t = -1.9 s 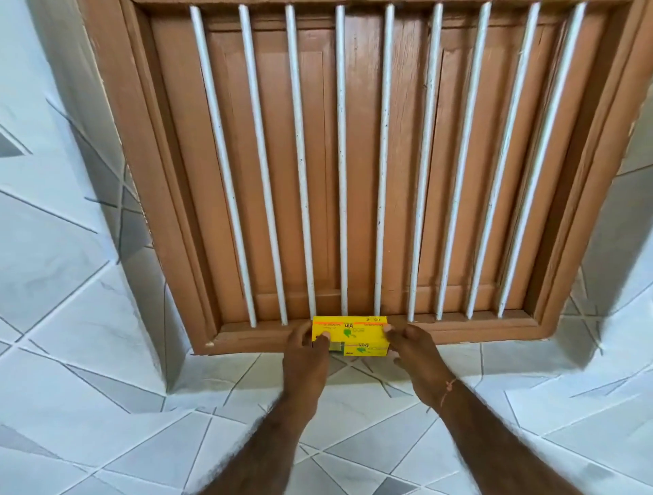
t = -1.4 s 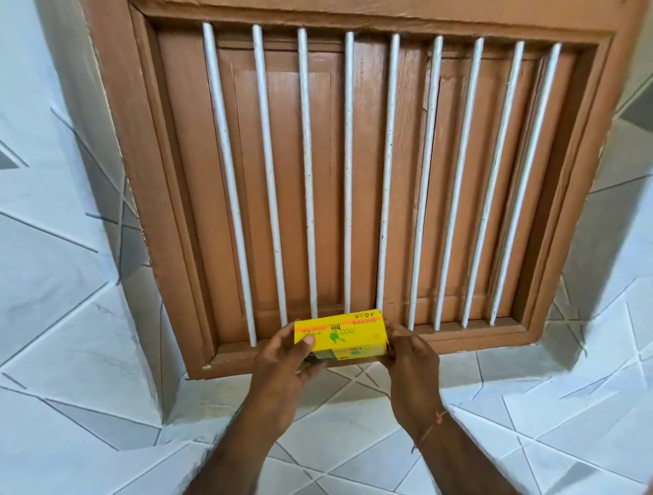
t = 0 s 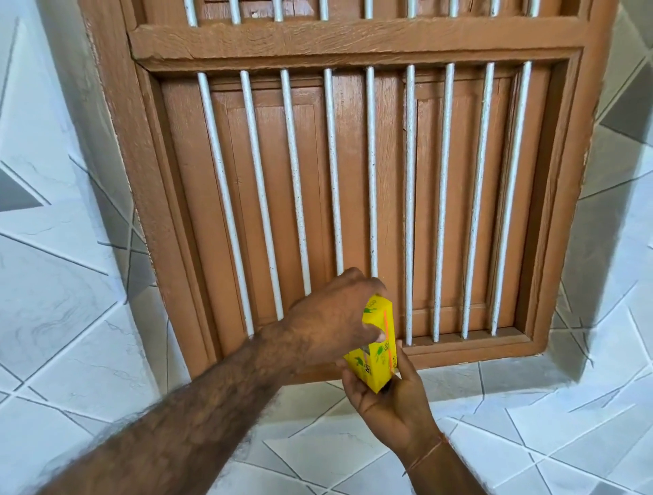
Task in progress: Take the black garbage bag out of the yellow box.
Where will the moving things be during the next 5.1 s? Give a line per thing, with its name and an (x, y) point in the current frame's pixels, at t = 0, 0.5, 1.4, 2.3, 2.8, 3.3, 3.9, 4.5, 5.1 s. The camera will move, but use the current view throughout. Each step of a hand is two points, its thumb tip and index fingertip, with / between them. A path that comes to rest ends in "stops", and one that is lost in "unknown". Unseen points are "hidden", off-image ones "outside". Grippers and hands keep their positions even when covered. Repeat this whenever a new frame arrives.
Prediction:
yellow cardboard box: (374, 345) (298, 339) (264, 391) stops
roll of black garbage bags: hidden (409, 363) (338, 396) (354, 390) (369, 412) (354, 418) (377, 397) (391, 382) (385, 390)
black garbage bag: hidden hidden hidden (314, 373) (293, 389) (298, 462) (306, 415) (285, 418) (314, 431)
left hand: (385, 332)/(390, 292) (276, 326)/(275, 314) (333, 391)/(342, 389) (290, 366)/(304, 376) (235, 376)/(245, 376) (297, 359)/(297, 343) (291, 369)/(286, 382) (248, 385)/(231, 396) (334, 379)/(330, 387)
right hand: (389, 339)/(356, 339) (415, 357)/(419, 353) (329, 392)/(352, 330) (332, 386)/(331, 380) (340, 398)/(335, 386) (317, 405)/(313, 393) (346, 391)/(342, 386) (354, 375)/(358, 364) (353, 378)/(348, 369)

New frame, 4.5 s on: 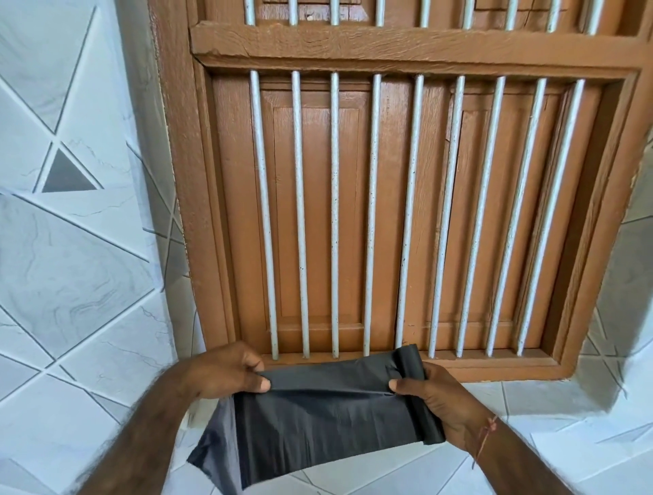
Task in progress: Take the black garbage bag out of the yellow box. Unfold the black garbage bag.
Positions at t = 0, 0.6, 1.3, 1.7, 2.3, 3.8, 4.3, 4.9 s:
roll of black garbage bags: (420, 394) (415, 401) (415, 391) (423, 391) (421, 384) (443, 352) (424, 361) (426, 377)
black garbage bag: (311, 421) (341, 436) (346, 409) (339, 409) (362, 442) (313, 434) (272, 445) (318, 456)
left hand: (276, 383)/(260, 393) (364, 385)/(359, 393) (340, 373)/(336, 380) (324, 376)/(320, 384) (381, 369)/(368, 388) (298, 353)/(308, 366) (266, 380)/(278, 390) (338, 400)/(359, 377)
right hand: (383, 383)/(384, 372) (384, 386)/(375, 377) (395, 369)/(388, 369) (403, 367)/(395, 365) (381, 351)/(384, 362) (435, 309)/(438, 316) (436, 337)/(423, 330) (422, 351)/(423, 338)

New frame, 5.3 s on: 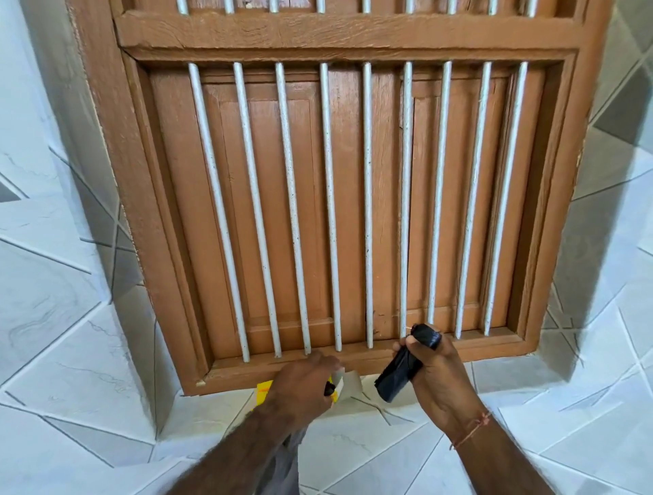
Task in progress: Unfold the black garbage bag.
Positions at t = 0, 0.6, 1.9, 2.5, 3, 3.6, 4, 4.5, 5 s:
yellow cardboard box: (296, 390) (320, 366) (321, 354) (320, 358) (325, 354) (333, 362) (354, 380) (359, 383) (359, 383)
roll of black garbage bags: (407, 363) (369, 343) hidden hidden hidden hidden hidden hidden hidden
black garbage bag: (283, 464) (306, 459) (312, 430) (301, 442) (297, 434) (294, 436) (262, 421) (281, 414) (262, 460)
left hand: (331, 390)/(342, 363) (348, 375)/(329, 324) (350, 370)/(324, 323) (305, 375)/(304, 358) (306, 368)/(299, 349) (313, 368)/(311, 362) (262, 336)/(267, 340) (244, 290)/(258, 294) (191, 299)/(212, 298)
right hand: (404, 339)/(410, 329) (368, 325)/(379, 308) (341, 346)/(347, 343) (369, 328)/(360, 338) (375, 330)/(373, 343) (361, 357)/(367, 355) (378, 365)/(389, 373) (256, 481)/(268, 465) outside

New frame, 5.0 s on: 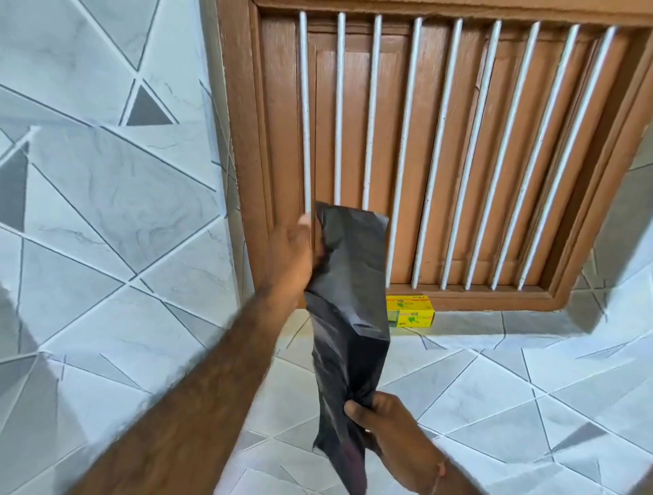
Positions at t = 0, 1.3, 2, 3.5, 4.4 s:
left hand: (306, 213)/(313, 219) outside unknown
right hand: (337, 411)/(337, 416) outside unknown

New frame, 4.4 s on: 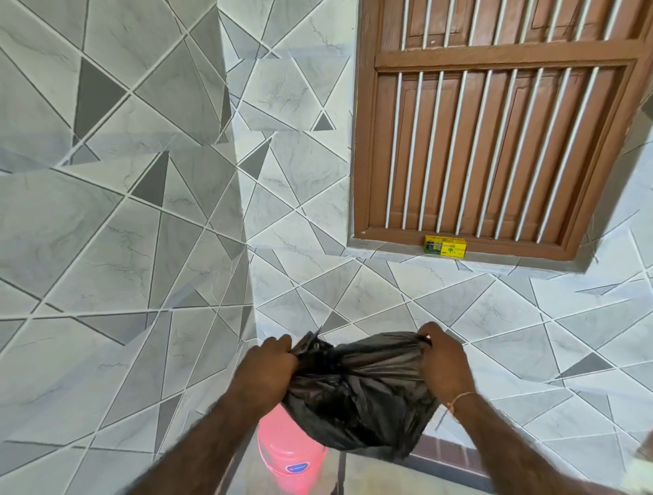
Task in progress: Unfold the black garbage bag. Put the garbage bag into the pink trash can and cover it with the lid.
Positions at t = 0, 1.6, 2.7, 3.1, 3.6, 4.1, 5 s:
black garbage bag: (357, 393) (349, 409) (355, 458) (365, 460) (373, 480) (315, 415) (265, 316)
left hand: (289, 366)/(292, 363) (248, 392)/(255, 382) (263, 425)/(265, 400) (283, 451)/(275, 447) (284, 471)/(277, 467) (245, 409)/(239, 384) (205, 336)/(204, 324)
right hand: (428, 351)/(415, 340) (438, 383)/(433, 365) (445, 404)/(439, 400) (448, 448)/(432, 437) (455, 457)/(451, 446) (367, 376)/(364, 353) (319, 321)/(317, 321)

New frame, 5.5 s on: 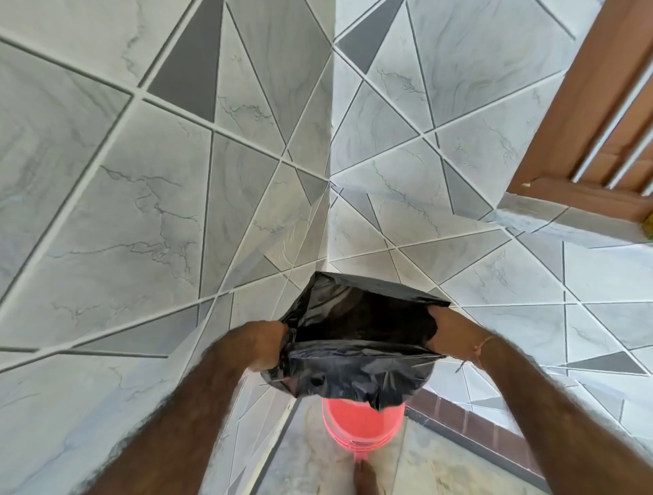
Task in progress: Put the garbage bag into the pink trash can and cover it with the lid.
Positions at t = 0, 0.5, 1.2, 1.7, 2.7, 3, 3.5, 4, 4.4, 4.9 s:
black garbage bag: (357, 342) (369, 362) (378, 361) (383, 377) (364, 403) (364, 395) stops
left hand: (272, 357)/(279, 342) (324, 372)/(321, 340) (348, 386)/(351, 358) (377, 396)/(368, 366) (323, 423)/(314, 401) (324, 400)/(320, 377) (333, 362)/(330, 370) (334, 359)/(337, 371) (330, 368)/(323, 386) (326, 376)/(327, 382)
right hand: (419, 342)/(416, 326) (419, 366)/(419, 325) (396, 380)/(408, 342) (410, 391)/(409, 365) (403, 413)/(407, 387) (398, 391)/(400, 371) (381, 359)/(388, 365) (388, 364)/(389, 371) (393, 370)/(398, 382) (396, 378)/(394, 382)

